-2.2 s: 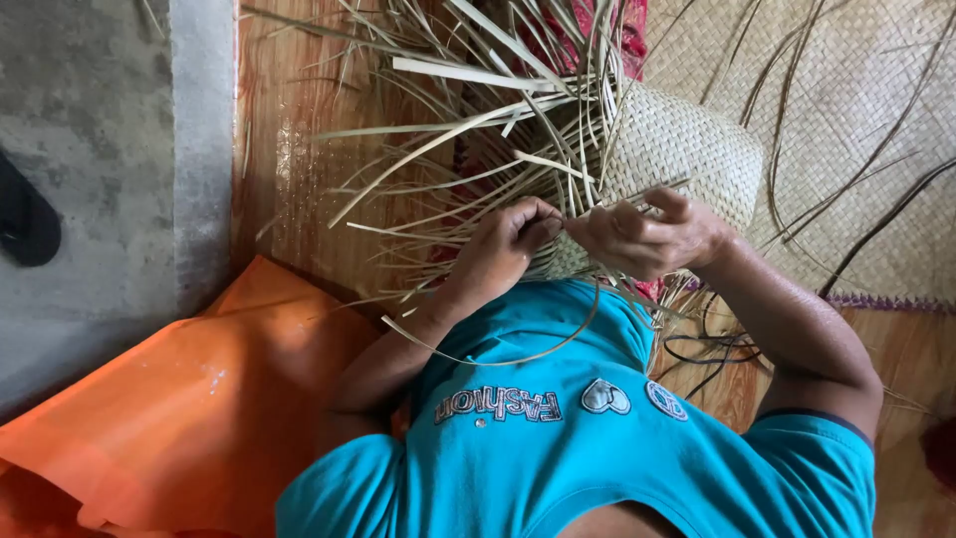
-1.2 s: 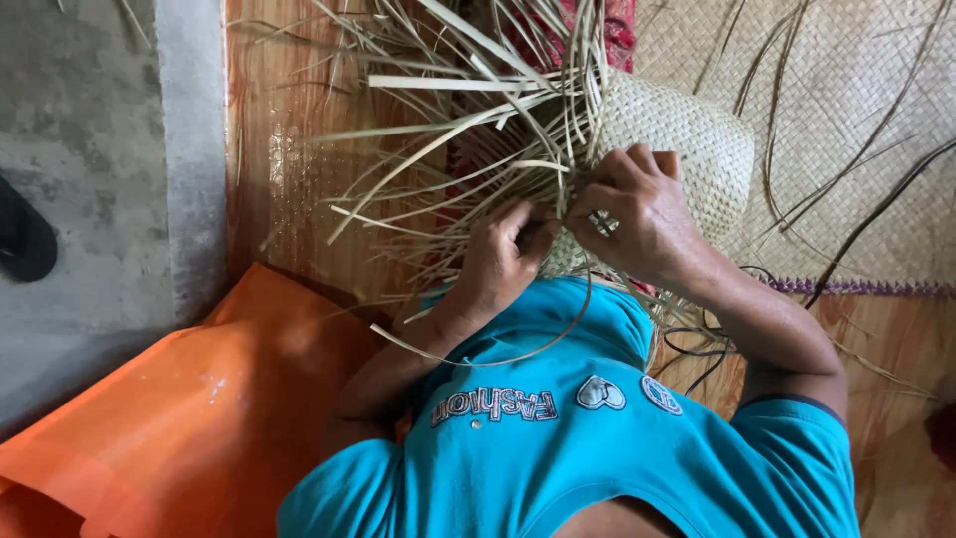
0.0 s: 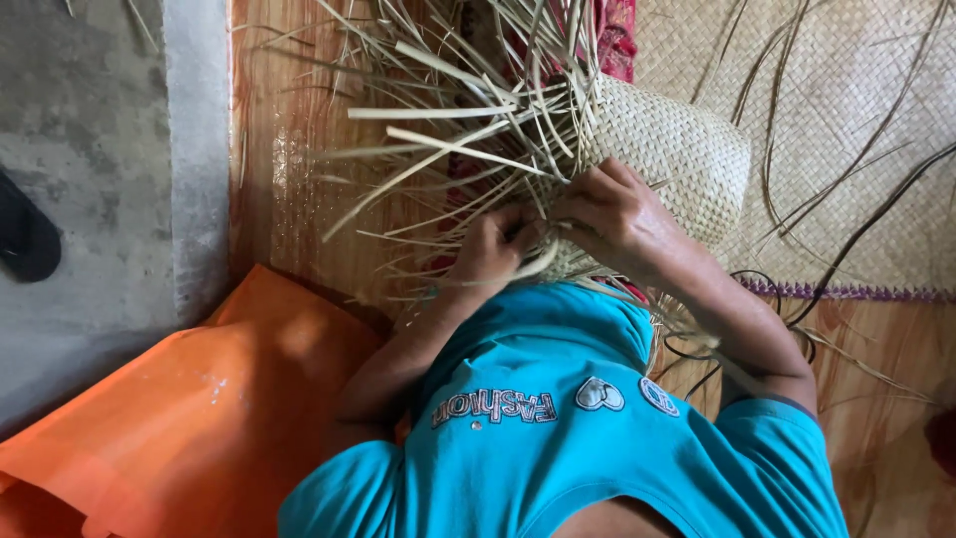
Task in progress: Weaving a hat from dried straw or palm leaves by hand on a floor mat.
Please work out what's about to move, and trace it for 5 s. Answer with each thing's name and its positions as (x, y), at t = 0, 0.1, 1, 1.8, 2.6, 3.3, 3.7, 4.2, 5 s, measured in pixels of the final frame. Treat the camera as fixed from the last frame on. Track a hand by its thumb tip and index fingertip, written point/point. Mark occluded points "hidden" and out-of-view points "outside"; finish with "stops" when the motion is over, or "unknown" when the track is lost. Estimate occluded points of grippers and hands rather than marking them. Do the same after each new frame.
left hand: (542, 225)/(539, 239) (539, 224)/(538, 238) (553, 229)/(559, 222) (562, 234)/(568, 216) (557, 223)/(556, 230) (552, 233)/(551, 230) (551, 234)/(551, 236) (548, 225)/(541, 245) (565, 225)/(559, 221)
right hand: (552, 225)/(556, 214) (550, 219)/(555, 213) (564, 207)/(566, 202) (569, 238)/(571, 235) (566, 218)/(572, 221) (580, 197)/(587, 193) (578, 196)/(585, 192) (579, 193)/(590, 191) (569, 201)/(576, 191)

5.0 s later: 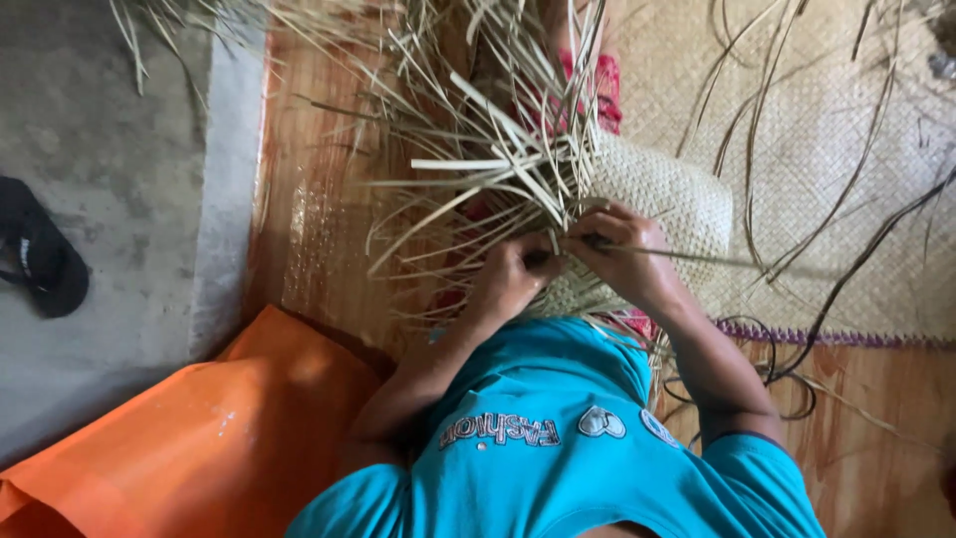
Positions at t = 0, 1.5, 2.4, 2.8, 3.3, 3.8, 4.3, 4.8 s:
left hand: (564, 266)/(559, 262) (563, 250)/(555, 265) (564, 265)/(568, 268) (566, 258)/(540, 293) (569, 256)/(570, 261) (559, 259)/(545, 297) (577, 254)/(557, 283) (537, 249)/(542, 268)
right hand: (567, 243)/(574, 235) (571, 276)/(573, 274) (566, 259)/(576, 250) (578, 303)/(578, 305) (571, 274)/(575, 255) (574, 267)/(568, 248) (623, 346)/(624, 352) (554, 288)/(559, 257)

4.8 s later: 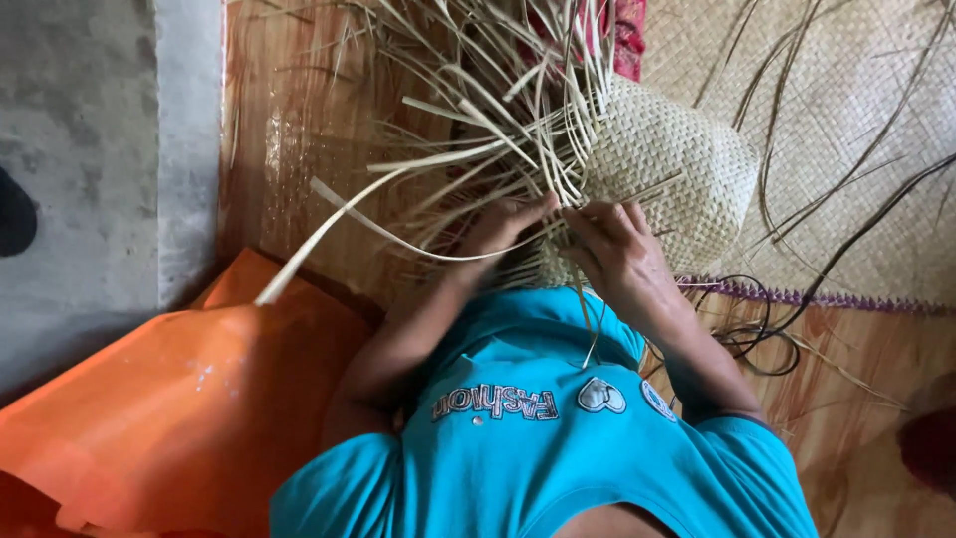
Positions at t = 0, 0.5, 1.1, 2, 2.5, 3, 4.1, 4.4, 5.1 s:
partly woven straw hat: (630, 176) (632, 171) (631, 172) (640, 175) (647, 176) stops
left hand: (540, 202)/(543, 223) (510, 227)/(525, 218) (540, 226)/(543, 236) (548, 226)/(552, 247) (558, 223)/(558, 248) (560, 217)/(558, 243) (558, 213)/(561, 235) (561, 217)/(562, 230) (567, 226)/(561, 229)
right hand: (560, 248)/(567, 214) (553, 251)/(560, 229) (563, 255)/(561, 250) (575, 273)/(593, 259) (576, 222)/(572, 227) (586, 224)/(593, 228) (580, 222)/(580, 221) (585, 215)/(580, 215) (580, 220)/(589, 211)

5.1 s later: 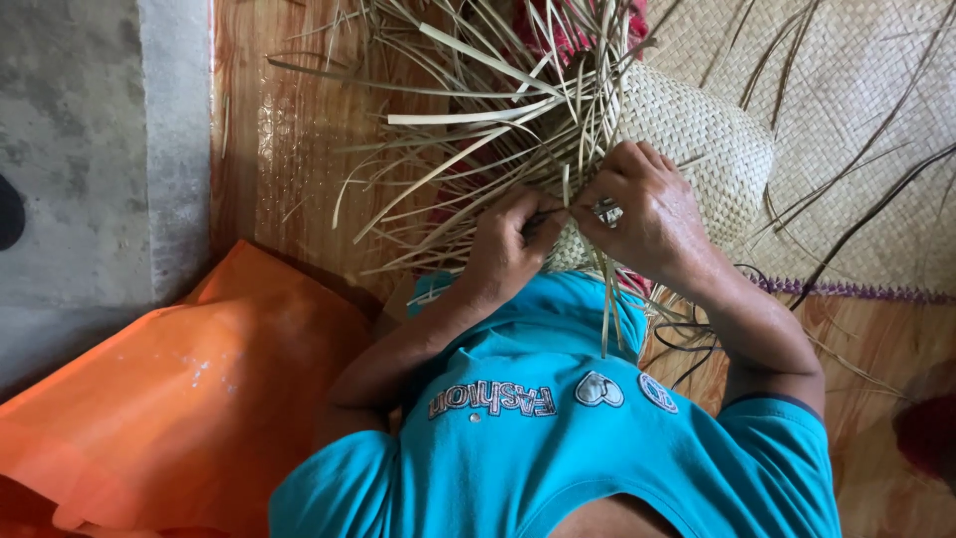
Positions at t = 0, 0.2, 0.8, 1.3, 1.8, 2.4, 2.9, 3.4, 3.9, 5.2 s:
partly woven straw hat: (650, 158) (636, 163) (632, 170) (632, 171) (635, 174) (636, 173) (635, 170) (635, 173) (638, 177) (642, 168)
left hand: (566, 216)/(560, 219) (555, 218)/(547, 214) (547, 214)/(543, 219) (545, 214)/(542, 219) (545, 216)/(546, 217) (550, 210)/(542, 216) (552, 217)/(547, 207) (554, 206)/(549, 218) (570, 205)/(553, 224) (577, 210)/(564, 237)
right hand: (579, 210)/(588, 200) (599, 192)/(606, 185) (594, 228)/(581, 192) (556, 223)/(557, 218) (565, 227)/(562, 217) (560, 205)/(561, 197) (565, 218)/(567, 221) (568, 239)/(568, 233) (561, 203)/(568, 187) (588, 239)/(588, 238)

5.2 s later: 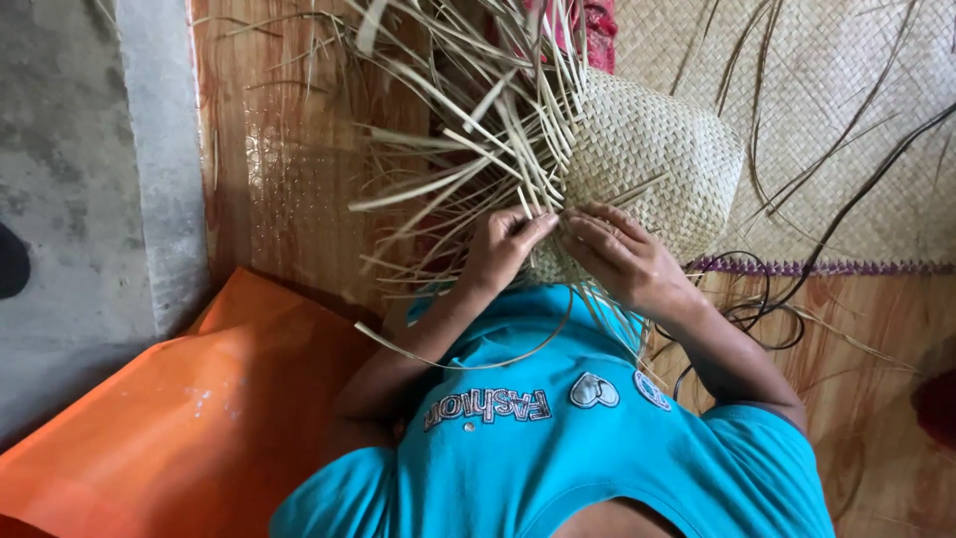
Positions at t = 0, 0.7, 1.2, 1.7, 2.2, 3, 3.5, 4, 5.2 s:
left hand: (561, 216)/(552, 243) (565, 210)/(540, 242) (574, 224)/(536, 265) (562, 217)/(533, 263) (562, 224)/(564, 250) (564, 229)/(566, 219) (565, 217)/(562, 221) (564, 220)/(561, 225) (479, 222)/(494, 218)
right hand: (569, 243)/(569, 242) (564, 212)/(573, 205) (583, 260)/(585, 262) (581, 238)/(582, 223) (578, 237)/(588, 229) (793, 252)/(806, 273) (573, 249)/(584, 219) (570, 251)/(578, 237) (566, 240)/(545, 218)

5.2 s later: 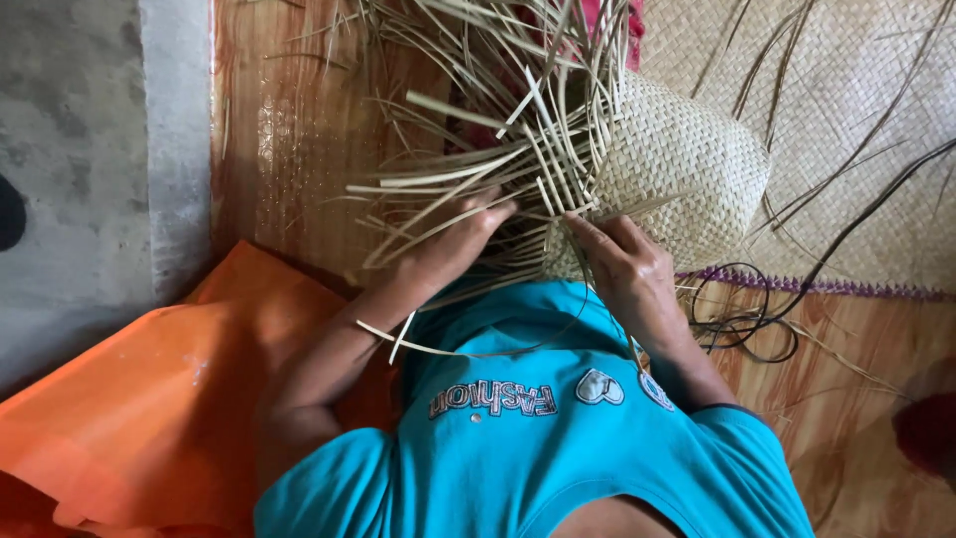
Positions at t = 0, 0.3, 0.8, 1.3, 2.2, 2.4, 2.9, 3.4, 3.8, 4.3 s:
partly woven straw hat: (645, 170) (647, 171) (637, 173) (669, 159) (646, 147) (651, 143) (639, 139) (639, 134) (639, 137) (643, 142)
left hand: (491, 214)/(507, 211) (548, 222)/(542, 204) (546, 226)/(536, 233) (589, 211)/(586, 208) (552, 220)/(546, 220) (563, 220)/(556, 224) (550, 212)/(544, 219) (554, 211)/(554, 214) stops
right hand: (585, 241)/(566, 217) (586, 237)/(558, 225) (585, 254)/(565, 248) (572, 255)/(580, 259) (772, 364)/(745, 341) (721, 333)/(687, 301) (728, 294)/(708, 261) (565, 215)/(564, 210) (572, 228)/(570, 231) (586, 202)/(573, 215)

